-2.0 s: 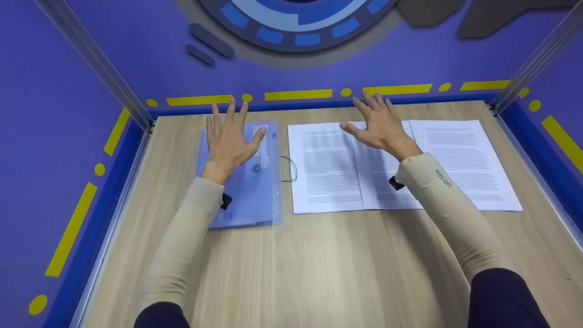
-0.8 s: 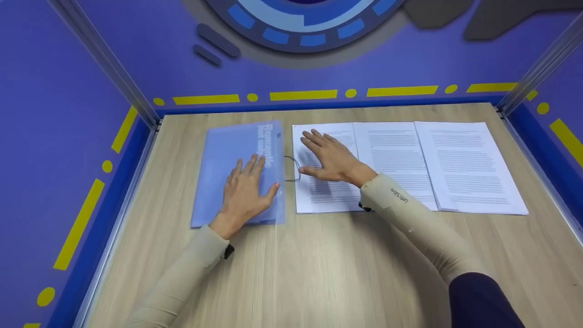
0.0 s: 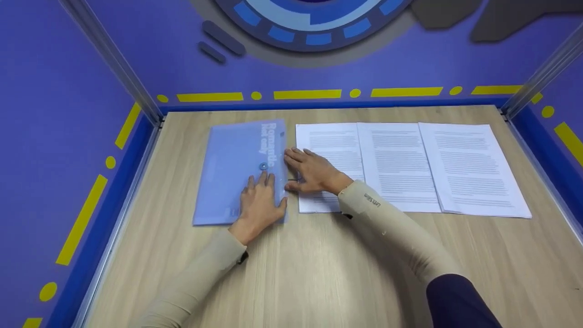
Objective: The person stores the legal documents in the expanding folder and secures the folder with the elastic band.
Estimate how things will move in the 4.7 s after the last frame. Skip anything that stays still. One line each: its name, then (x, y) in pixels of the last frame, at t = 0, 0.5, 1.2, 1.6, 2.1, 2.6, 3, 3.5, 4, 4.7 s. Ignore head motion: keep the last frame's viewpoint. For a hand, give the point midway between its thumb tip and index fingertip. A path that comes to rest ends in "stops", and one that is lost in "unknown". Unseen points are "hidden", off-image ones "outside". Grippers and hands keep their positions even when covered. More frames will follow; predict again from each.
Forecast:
left hand: (282, 189) (279, 196) (259, 193) (251, 183) (237, 175) (223, 173) (224, 170) (233, 173) stops

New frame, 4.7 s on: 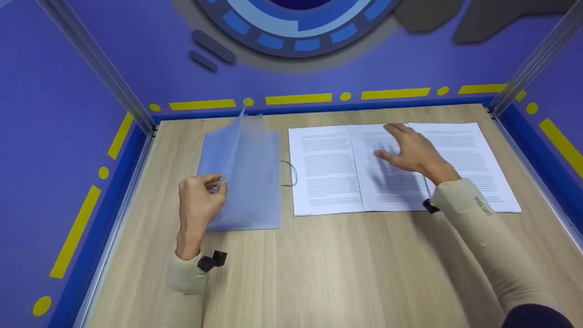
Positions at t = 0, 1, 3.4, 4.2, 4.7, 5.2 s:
stack of printed documents: (465, 164) (465, 164) hidden hidden hidden (432, 143)
right hand: (381, 143) (469, 152) unknown

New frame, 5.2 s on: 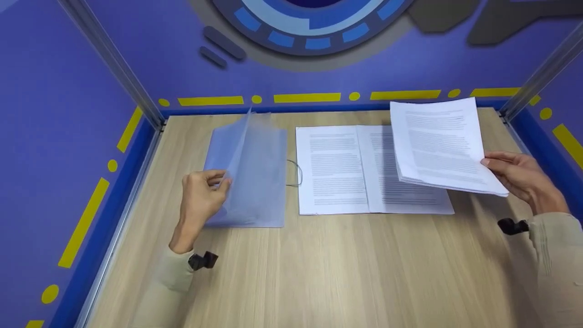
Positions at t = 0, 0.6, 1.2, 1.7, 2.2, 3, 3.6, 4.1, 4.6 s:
translucent blue expanding folder: (245, 171) (245, 170) (245, 170) (244, 170) (244, 170) (236, 168) (233, 166) stops
stack of printed documents: (443, 147) (426, 147) (404, 147) (373, 147) (339, 148) (300, 145) (286, 143) (282, 147) (277, 149)
right hand: (482, 163) (468, 163) (444, 162) (416, 159) (383, 155) (343, 146) (328, 148) (324, 151) (318, 151)

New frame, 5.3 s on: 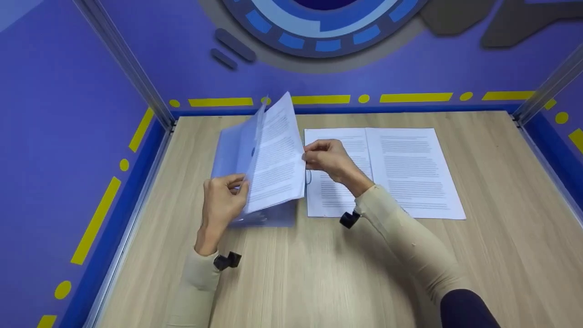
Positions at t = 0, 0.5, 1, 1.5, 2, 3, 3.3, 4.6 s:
stack of printed documents: (273, 158) (268, 160) (263, 161) stops
right hand: (305, 159) (294, 164) (284, 165) (276, 166) (272, 168) (282, 164) (290, 165) (394, 148)

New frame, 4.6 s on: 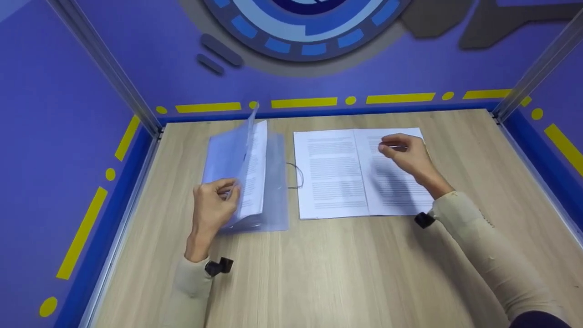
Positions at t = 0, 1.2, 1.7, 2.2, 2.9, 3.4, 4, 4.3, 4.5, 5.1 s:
stack of printed documents: (399, 171) (399, 171) (399, 171) (400, 169) (401, 170) (400, 169) (405, 163) (405, 160) (403, 159) (389, 157)
right hand: (382, 148) (430, 163) (431, 171) (432, 172) (437, 171) (437, 171) (438, 172) (437, 170) (435, 169) (423, 167)

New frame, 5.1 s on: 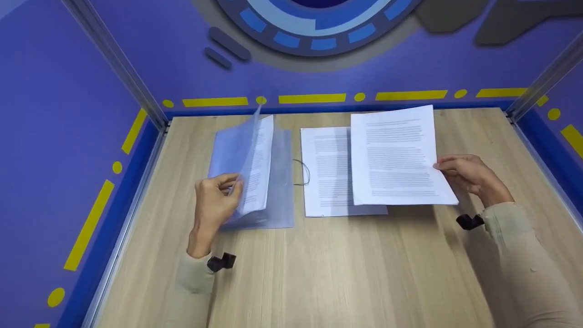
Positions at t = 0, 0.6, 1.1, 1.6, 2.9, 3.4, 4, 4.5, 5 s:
stack of printed documents: (399, 157) (379, 155) (362, 155) (343, 155) (308, 159) (300, 159) (289, 161) (285, 165) (280, 166)
right hand: (433, 167) (416, 164) (399, 164) (381, 164) (347, 163) (338, 163) (324, 165) (313, 166) (302, 167)

